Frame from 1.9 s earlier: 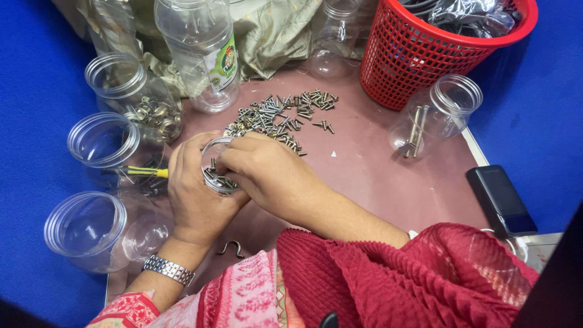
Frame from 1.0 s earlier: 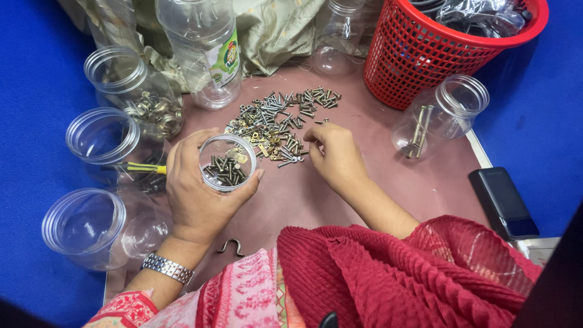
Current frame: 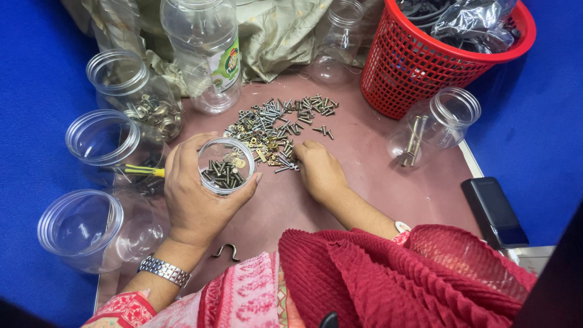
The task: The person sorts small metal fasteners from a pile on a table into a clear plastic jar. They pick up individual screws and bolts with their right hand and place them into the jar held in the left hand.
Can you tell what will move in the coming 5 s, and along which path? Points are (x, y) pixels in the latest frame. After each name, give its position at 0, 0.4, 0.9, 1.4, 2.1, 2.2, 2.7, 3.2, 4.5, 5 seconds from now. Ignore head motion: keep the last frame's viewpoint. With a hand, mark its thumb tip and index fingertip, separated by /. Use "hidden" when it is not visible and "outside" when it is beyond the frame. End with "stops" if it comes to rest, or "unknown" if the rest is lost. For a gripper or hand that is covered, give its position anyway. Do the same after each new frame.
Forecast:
right hand: (305, 161)/(298, 157) (296, 153)/(293, 139) (230, 179)/(228, 163) (230, 184)/(228, 172) (290, 131)/(283, 123) (300, 143)/(293, 135) (310, 166)/(301, 163) (286, 138)/(281, 126) (232, 163)/(231, 153) (285, 141)/(278, 130)

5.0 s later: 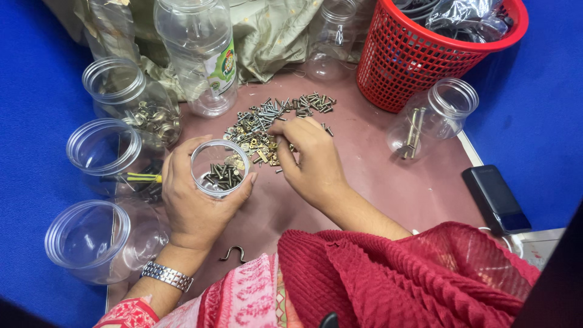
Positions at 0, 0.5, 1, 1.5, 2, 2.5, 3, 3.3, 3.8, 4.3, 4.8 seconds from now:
right hand: (281, 142)/(273, 131) (317, 158)/(309, 151) (309, 165)/(293, 153) (302, 161)/(301, 160) (297, 150)/(294, 147) (212, 182)/(213, 168) (247, 150)/(238, 139) (298, 153)/(292, 141) (310, 160)/(300, 151) (303, 159)/(302, 157) (259, 148)/(247, 143)

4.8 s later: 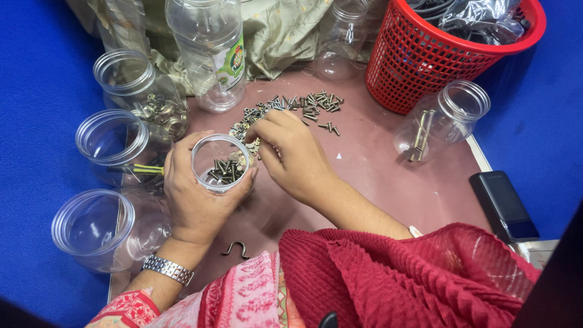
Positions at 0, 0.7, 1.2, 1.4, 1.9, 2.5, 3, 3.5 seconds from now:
right hand: (264, 143)/(253, 138) (232, 177)/(216, 165) (234, 179)/(218, 166) (235, 178)/(218, 165) (235, 177)/(219, 165) (303, 136)/(291, 124) (306, 152)/(292, 148) (298, 152)/(295, 150)

